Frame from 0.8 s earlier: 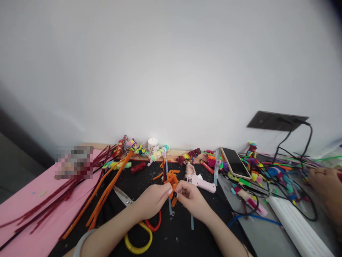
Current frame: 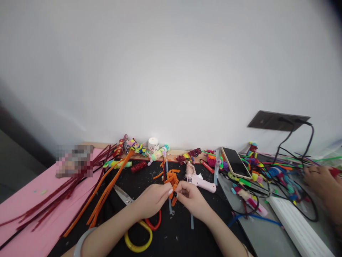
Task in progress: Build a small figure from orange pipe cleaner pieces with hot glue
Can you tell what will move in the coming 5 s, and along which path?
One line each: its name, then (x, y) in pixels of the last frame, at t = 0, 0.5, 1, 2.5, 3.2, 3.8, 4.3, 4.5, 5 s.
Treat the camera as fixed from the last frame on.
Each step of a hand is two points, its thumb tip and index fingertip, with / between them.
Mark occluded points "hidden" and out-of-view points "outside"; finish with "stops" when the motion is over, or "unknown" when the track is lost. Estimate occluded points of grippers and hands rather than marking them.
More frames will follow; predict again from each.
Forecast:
folded orange pipe cleaner piece: (174, 187) (174, 187) (174, 192) (171, 201) (175, 186) stops
left hand: (170, 191)/(167, 198) (170, 191)/(167, 199) (171, 195)/(167, 203) (168, 201)/(166, 208) (172, 190)/(170, 196) stops
right hand: (174, 194)/(177, 196) (174, 195)/(178, 196) (176, 201)/(177, 200) (178, 206)/(175, 204) (177, 190)/(179, 192) (176, 188)/(178, 191) (177, 188)/(178, 194) (176, 190)/(179, 197) (177, 192)/(180, 198)

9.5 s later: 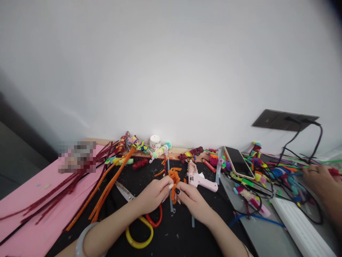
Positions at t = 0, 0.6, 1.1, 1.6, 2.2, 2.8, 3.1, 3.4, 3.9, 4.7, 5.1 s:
folded orange pipe cleaner piece: (174, 188) (174, 188) (175, 187) (175, 186) (177, 185) (162, 180) (162, 177) (161, 173) (160, 182) (164, 187) (165, 187)
left hand: (171, 186)/(170, 193) (172, 188)/(172, 195) (172, 189)/(172, 196) (172, 189)/(172, 196) (172, 186)/(173, 190) (162, 180)/(159, 180) (159, 183)/(157, 186) (160, 173)/(157, 176) (167, 175)/(161, 173) (169, 179)/(169, 180) (169, 180)/(169, 181)
right hand: (177, 192)/(181, 202) (177, 193)/(179, 201) (178, 194)/(179, 201) (178, 194)/(179, 201) (180, 188)/(183, 198) (192, 180)/(196, 187) (191, 180)/(194, 188) (190, 180)/(191, 187) (188, 181)/(189, 188) (181, 188)/(175, 181) (179, 188)/(175, 189)

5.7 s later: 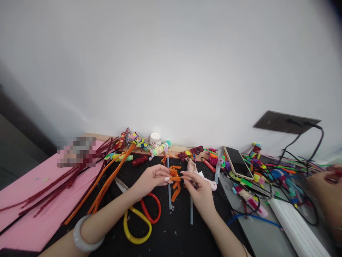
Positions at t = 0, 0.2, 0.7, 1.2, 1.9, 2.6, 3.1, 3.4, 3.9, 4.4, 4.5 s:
scissors with red and yellow handles: (133, 200) (133, 200) (133, 200) (133, 200) (133, 200) (133, 200) (135, 201) (137, 197) (185, 164) (185, 176) (184, 177)
folded orange pipe cleaner piece: (176, 178) (178, 179) (175, 180) (175, 184) (172, 180) (161, 165) (155, 155) (149, 149) (143, 148) (159, 164) (160, 164)
left hand: (171, 178)/(169, 174) (172, 180)/(170, 177) (173, 182)/(173, 176) (172, 181)/(172, 181) (176, 185)/(176, 192) (165, 165)/(167, 168) (159, 159)/(159, 162) (153, 153)/(153, 158) (146, 152)/(142, 153) (160, 166)/(157, 169) (161, 166)/(158, 171)
right hand: (186, 179)/(182, 174) (188, 177)/(185, 176) (181, 182)/(178, 180) (179, 183)/(177, 183) (176, 183)/(178, 184) (185, 176)/(181, 177) (138, 218)/(139, 197) (151, 210)/(146, 194) (189, 175)/(189, 166) (185, 184)/(186, 167) (185, 185)/(184, 173)

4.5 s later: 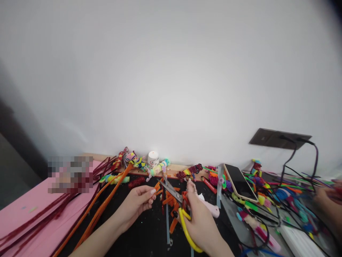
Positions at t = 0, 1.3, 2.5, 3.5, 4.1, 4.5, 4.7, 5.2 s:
scissors with red and yellow handles: (182, 202) (176, 207) (186, 198) stops
folded orange pipe cleaner piece: (157, 187) (160, 193) (157, 215) stops
short thin orange pipe cleaner piece: (159, 193) hidden (157, 193) (161, 210) (161, 211) (161, 212) (161, 213) hidden
left hand: (157, 190)/(155, 195) (161, 194)/(158, 199) (154, 197)/(158, 194) (159, 205)/(160, 212) (157, 207)/(161, 212) (158, 219)/(159, 216) (159, 217)/(156, 219) (158, 215)/(156, 223)
right hand: (184, 211)/(183, 197) (181, 217)/(182, 218) (187, 206)/(191, 211) (189, 205)/(193, 210) (189, 204)/(192, 209) (189, 203)/(193, 209) stops

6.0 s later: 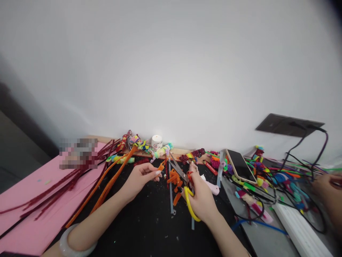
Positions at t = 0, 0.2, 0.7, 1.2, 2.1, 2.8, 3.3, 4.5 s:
scissors with red and yellow handles: (186, 183) (184, 183) (181, 187) (181, 187) (184, 184) (181, 187) (181, 188) (144, 203)
right hand: (186, 188)/(187, 183) (183, 190)/(189, 191) (180, 192)/(189, 194) (181, 193)/(190, 196) (182, 191)/(186, 187) (180, 193)/(187, 195) (179, 194)/(189, 198) (156, 213)/(150, 207)

